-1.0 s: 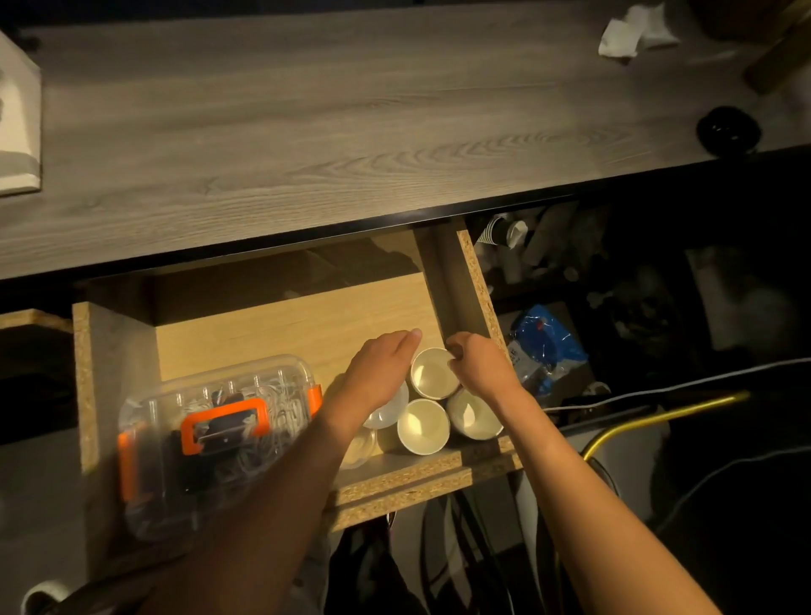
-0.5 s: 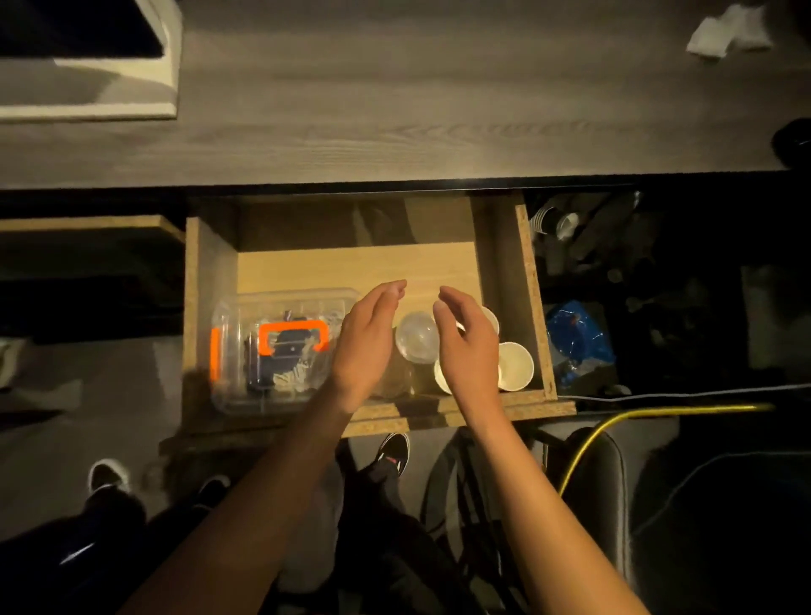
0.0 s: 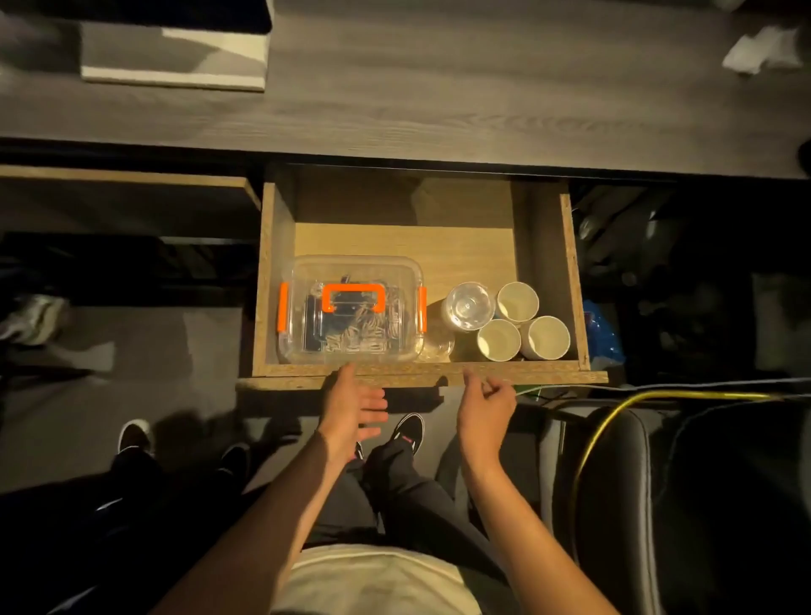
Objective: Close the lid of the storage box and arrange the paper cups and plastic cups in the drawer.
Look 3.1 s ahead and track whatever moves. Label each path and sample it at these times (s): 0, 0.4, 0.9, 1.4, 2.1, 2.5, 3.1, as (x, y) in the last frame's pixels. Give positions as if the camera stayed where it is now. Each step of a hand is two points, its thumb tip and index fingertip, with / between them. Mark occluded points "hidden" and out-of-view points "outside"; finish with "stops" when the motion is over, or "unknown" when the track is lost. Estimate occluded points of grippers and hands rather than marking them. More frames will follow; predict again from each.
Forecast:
wooden drawer: (421, 285) (420, 289) (418, 250) (419, 257) (419, 225) (415, 209) hidden
left hand: (352, 362)/(385, 396) (366, 345)/(362, 362) (377, 280)/(367, 302) (383, 271)/(377, 298) (395, 186)/(390, 204) (393, 147)/(395, 174) (393, 156)/(387, 186)
right hand: (465, 369)/(479, 377) (466, 349)/(461, 352) (488, 279)/(470, 286) (485, 273)/(470, 279) (484, 193)/(467, 206) (472, 156)/(461, 172) (470, 160)/(455, 176)

